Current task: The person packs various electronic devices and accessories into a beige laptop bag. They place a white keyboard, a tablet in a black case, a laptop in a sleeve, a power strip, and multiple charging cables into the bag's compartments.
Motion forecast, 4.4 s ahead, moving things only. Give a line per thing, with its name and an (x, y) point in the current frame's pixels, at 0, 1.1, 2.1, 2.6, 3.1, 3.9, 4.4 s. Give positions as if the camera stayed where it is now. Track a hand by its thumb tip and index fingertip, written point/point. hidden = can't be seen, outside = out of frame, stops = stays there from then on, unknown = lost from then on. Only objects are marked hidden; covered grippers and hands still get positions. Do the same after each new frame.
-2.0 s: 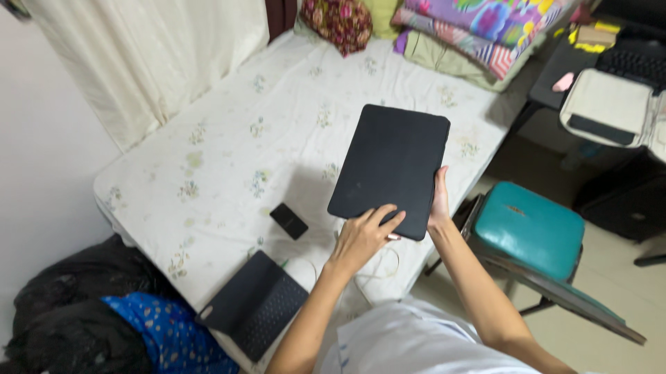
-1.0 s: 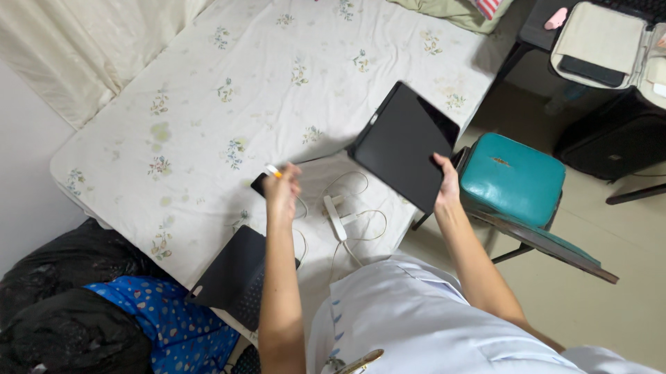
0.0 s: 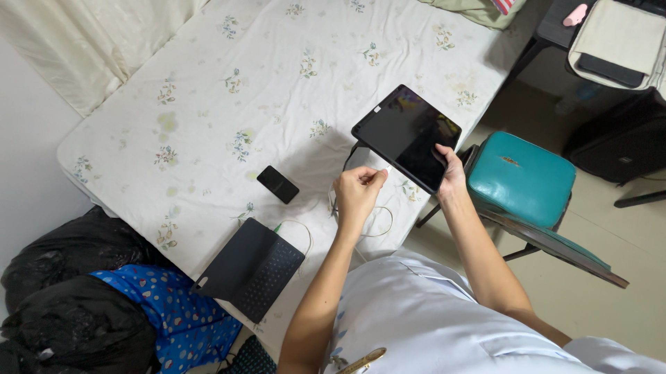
tablet in black folio case: (407, 136) (402, 132) (399, 128) (400, 125) (400, 128) (405, 123) (405, 130)
left hand: (385, 170)/(381, 178) (386, 168)/(382, 179) (321, 159)/(329, 165) (326, 164)/(335, 178) (323, 160)/(320, 163) (382, 199)/(385, 206) (332, 191)/(347, 176)
right hand: (436, 146)/(427, 143) (433, 141)/(422, 140) (430, 144)/(414, 140) (433, 142)/(416, 138) (434, 140)/(417, 137) (433, 142)/(417, 139) (427, 153)/(417, 148)

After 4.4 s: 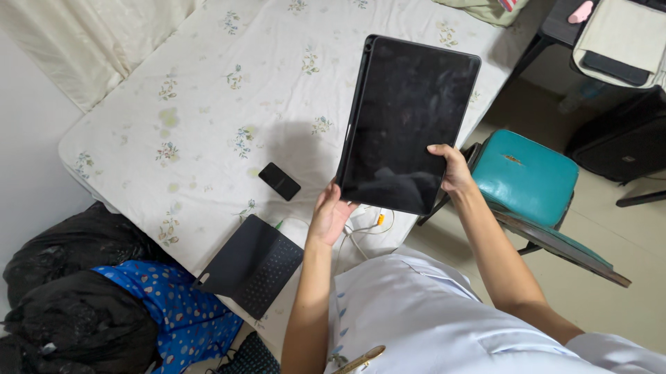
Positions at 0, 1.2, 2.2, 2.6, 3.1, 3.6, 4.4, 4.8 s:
tablet in black folio case: (409, 125) (346, 151) (336, 146) (338, 146) (335, 139) stops
left hand: (335, 185)/(349, 171) (297, 136)/(297, 138) (322, 146)/(318, 118) (352, 151)/(341, 132) (279, 204)/(275, 196) (331, 235)/(319, 225) (336, 236)/(325, 230) (277, 291)/(272, 287)
right hand: (431, 148)/(421, 142) (351, 128)/(351, 130) (356, 120)/(352, 120) (347, 126)/(350, 119) (357, 165)/(353, 147) (360, 224)/(353, 213) (352, 215)/(349, 204) (353, 191)/(347, 183)

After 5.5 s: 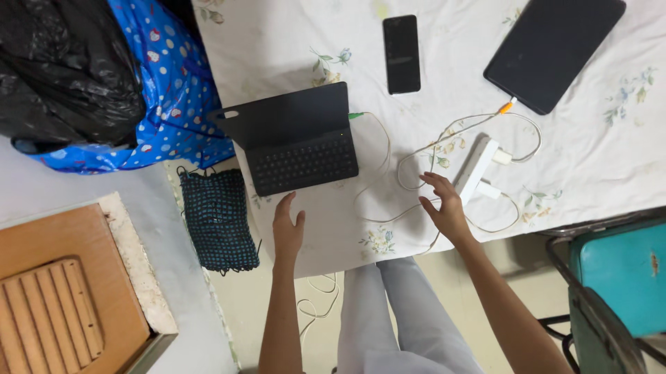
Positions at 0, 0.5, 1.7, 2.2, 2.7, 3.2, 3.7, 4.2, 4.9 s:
tablet with dark grey keyboard case: (293, 137) (293, 137) (306, 154) stops
white cable with green tip: (375, 182) (375, 182) (382, 191) (392, 199) (407, 174) stops
white charger adapter: (487, 191) (487, 191) (487, 191) (487, 191) (487, 191) (487, 191) (491, 212) (499, 210) (495, 216)
white power strip: (476, 169) (476, 169) (476, 169) (476, 169) (476, 169) (476, 169) (461, 193) (466, 192) (469, 190)
left hand: (302, 212)/(293, 193) (305, 172)/(302, 155) (306, 133)/(299, 126) (306, 133)/(300, 123) (352, 143)/(358, 130) (441, 207)/(447, 199) (455, 193)/(444, 189) (463, 190)/(449, 196) (463, 191)/(447, 201)
right hand: (421, 198)/(422, 175) (372, 146)/(366, 132) (365, 132)/(365, 129) (394, 140)/(395, 133) (454, 216)/(455, 211) (489, 234)/(498, 221) (482, 220)/(488, 210) (485, 218)/(492, 206) (482, 226)/(491, 216)

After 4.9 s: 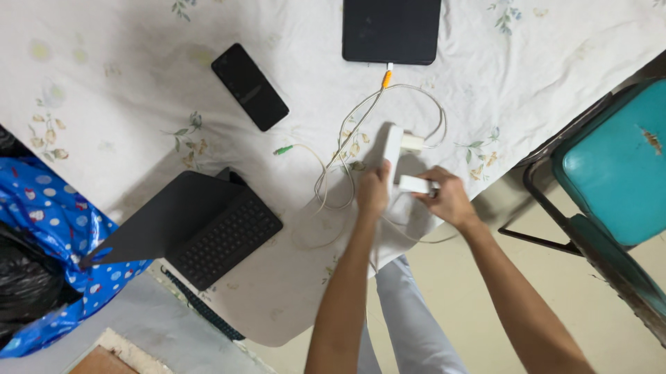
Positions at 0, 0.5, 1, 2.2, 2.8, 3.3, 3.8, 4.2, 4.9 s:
tablet with dark grey keyboard case: (193, 226) (193, 226) (193, 226) (202, 218) (209, 214) (230, 231) (227, 232) (231, 243) (390, 323)
white charger adapter: (415, 185) (421, 171) (414, 160) (425, 164) stops
white power strip: (390, 161) (377, 170) (386, 164) stops
left hand: (386, 164)/(382, 180) (377, 178)/(364, 168) (265, 250)/(267, 242) (131, 222)/(132, 221) (130, 216)/(121, 206) (161, 254)/(166, 239) (243, 279)/(230, 253) (188, 290)/(167, 292) (329, 292)/(318, 262)
right hand: (417, 197)/(421, 180) (417, 182)/(425, 167) (390, 186)/(389, 165) (265, 195)/(262, 176) (274, 184)/(273, 184) (280, 183)/(280, 184) (263, 192)/(269, 184) (274, 207)/(272, 195) (461, 362)/(469, 330)

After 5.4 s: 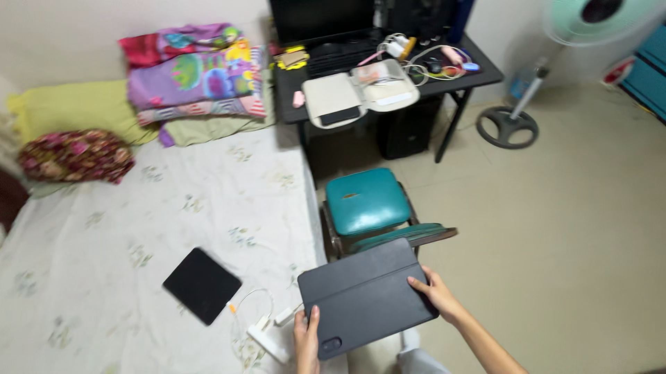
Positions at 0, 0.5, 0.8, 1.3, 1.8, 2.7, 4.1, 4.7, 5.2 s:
tablet with dark grey keyboard case: (367, 298) (452, 224) (475, 187) (462, 136) (445, 98) (386, 84) (359, 90) (349, 97) (346, 96)
beige laptop bag: (360, 95) (360, 95) (360, 95) (360, 95) (360, 95) (374, 69) (369, 77) (369, 82) (364, 92)
left hand: (315, 308)/(316, 308) (396, 225)/(400, 233) (421, 191)/(424, 199) (423, 145)/(425, 152) (420, 116)/(418, 123) (385, 116)/(380, 125) (354, 117)/(351, 126) (343, 114)/(340, 124) (343, 112)/(335, 123)
right hand: (409, 278)/(411, 267) (492, 220)/(487, 218) (507, 182)/(502, 182) (483, 133)/(478, 137) (447, 94)/(439, 97) (361, 89)/(351, 81) (356, 82)/(356, 82) (354, 84)/(354, 82) (353, 93)/(352, 92)

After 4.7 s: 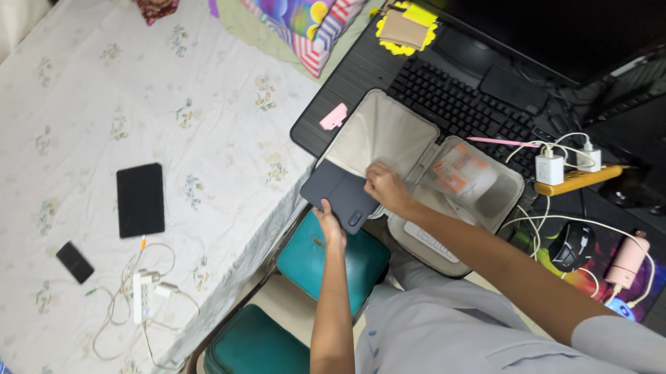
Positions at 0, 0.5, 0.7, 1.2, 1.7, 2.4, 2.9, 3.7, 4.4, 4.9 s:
tablet with dark grey keyboard case: (340, 195) (346, 181) (355, 176) (365, 163) (362, 160) (356, 160) (350, 151) (350, 151) (350, 151) hidden
beige laptop bag: (418, 179) (410, 171) (420, 166) (428, 152) (424, 143) (424, 147) (428, 135) (428, 135) (428, 135) hidden
left hand: (323, 200)/(320, 198) (339, 185)/(318, 188) (325, 187)/(310, 182) (349, 160)/(325, 160) (359, 157)/(340, 156) (358, 168)/(341, 160) (306, 269)/(285, 262) (285, 369)/(272, 359) outside outside
right hand: (368, 182)/(370, 181) (366, 182)/(367, 178) (382, 181)/(376, 165) (408, 183)/(403, 156) (412, 181)/(405, 153) (414, 181)/(403, 162) (399, 201)/(384, 180) (327, 293)/(310, 277) (270, 364)/(254, 354) outside

